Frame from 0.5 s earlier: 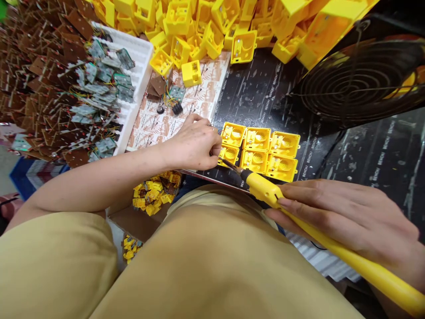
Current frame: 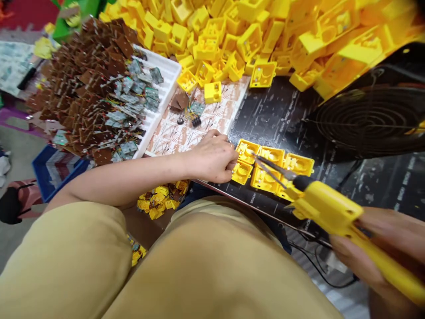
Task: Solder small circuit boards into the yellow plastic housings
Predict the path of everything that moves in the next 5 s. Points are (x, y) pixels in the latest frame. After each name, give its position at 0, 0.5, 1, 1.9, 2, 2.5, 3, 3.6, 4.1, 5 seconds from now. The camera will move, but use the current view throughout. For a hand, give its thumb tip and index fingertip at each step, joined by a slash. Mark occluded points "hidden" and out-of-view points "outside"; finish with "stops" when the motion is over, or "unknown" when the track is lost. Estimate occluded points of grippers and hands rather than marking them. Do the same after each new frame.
yellow soldering gun: hidden hidden (294, 147) (343, 172) (344, 172) (322, 161) (334, 188) (299, 182) (321, 186) hidden
yellow plastic housing: (242, 172) (225, 159) stops
yellow plastic housing: (298, 166) (298, 166) (298, 166) (298, 166) (298, 166) (276, 169) stops
yellow plastic housing: (290, 190) (290, 190) (273, 182) (268, 190) stops
green circuit board with buzzer: (197, 108) (184, 108) (217, 120) (226, 125) (227, 125) hidden hidden hidden hidden hidden
left hand: (226, 170)/(223, 172) (198, 72)/(184, 80) (230, 94)/(215, 111) (208, 133)/(216, 125) (207, 132)/(214, 128) (215, 130)/(215, 134) (245, 142)/(242, 146) stops

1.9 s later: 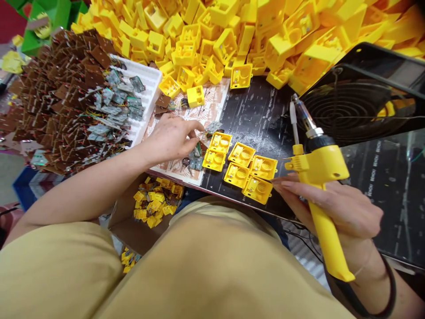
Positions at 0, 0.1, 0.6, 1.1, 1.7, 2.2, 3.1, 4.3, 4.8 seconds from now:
yellow soldering gun: (320, 166) (320, 166) (301, 157) (315, 181) (284, 179) (303, 181) hidden (337, 167) (262, 124)
yellow plastic housing: (214, 159) (214, 159) (214, 159) (214, 159) (214, 159) (214, 159) (214, 159) (220, 164) (220, 166)
left hand: (196, 138)/(203, 129) (194, 137)/(202, 133) (202, 135)/(202, 138) (232, 143)/(230, 147) (232, 143)/(229, 148) (232, 143)/(229, 148) (232, 141)/(228, 147) (228, 143)/(223, 150) (229, 150)/(225, 152)
right hand: (281, 184)/(279, 184) (282, 184)/(281, 184) (268, 183)/(271, 178) (315, 198)/(340, 171) (279, 197)/(294, 199) (297, 202)/(306, 203) unknown

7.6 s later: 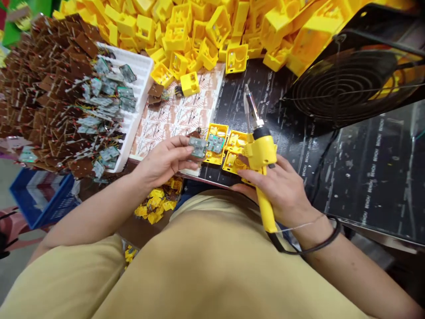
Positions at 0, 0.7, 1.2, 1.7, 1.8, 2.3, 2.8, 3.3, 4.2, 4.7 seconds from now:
yellow soldering gun: (262, 153) (264, 144) (285, 164) (313, 191) (311, 190) (309, 189) (307, 188) (320, 183) hidden hidden
left hand: (199, 152)/(192, 145) (210, 159)/(209, 153) (219, 153)/(220, 154) (225, 150)/(222, 155) (226, 151)/(222, 154) (223, 150)/(221, 155) (224, 150)/(220, 155) (224, 155)/(221, 143) (221, 163)/(218, 167) (222, 159)/(219, 165)

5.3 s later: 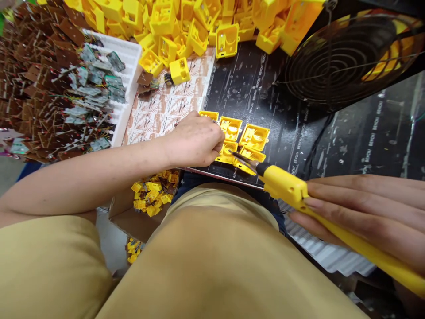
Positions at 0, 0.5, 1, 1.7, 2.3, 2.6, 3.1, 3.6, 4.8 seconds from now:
yellow soldering gun: (286, 187) (264, 185) (261, 154) (259, 120) (305, 111) (294, 79) outside (333, 3) hidden
yellow plastic housing: (230, 128) (230, 128) (230, 128) (212, 132) (205, 124) (205, 124) (205, 124) (205, 124) hidden
yellow plastic housing: (226, 152) (226, 152) (226, 152) (208, 149) stops
yellow plastic housing: (254, 137) (254, 137) (254, 137) (241, 136) stops
yellow plastic housing: (250, 160) (250, 160) (250, 160) (236, 155) (233, 157) stops
green circuit board with buzzer: hidden hidden hidden hidden hidden (158, 86) (195, 86) hidden (171, 79)
brown circuit board: hidden hidden hidden hidden hidden (178, 87) (241, 80) (258, 81) hidden
left hand: (211, 148)/(210, 154) (210, 148)/(211, 154) (211, 147)/(209, 154) (213, 157)/(227, 118) (152, 86)/(155, 83) (182, 62)/(182, 69) (216, 90)/(218, 85) (194, 76)/(200, 59) (227, 129)/(226, 132)
right hand: (296, 214)/(300, 204) (288, 213)/(281, 203) unknown

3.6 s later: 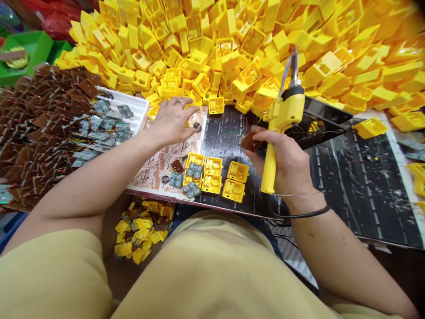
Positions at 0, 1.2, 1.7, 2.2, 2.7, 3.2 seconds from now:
yellow soldering gun: (287, 113) hidden (286, 201) (278, 199) (294, 198) (285, 192)
left hand: (198, 127)/(201, 116) (226, 167)/(224, 169) (226, 171)/(223, 170) (225, 169)/(223, 172) (229, 167)/(224, 172) (230, 163)/(227, 166)

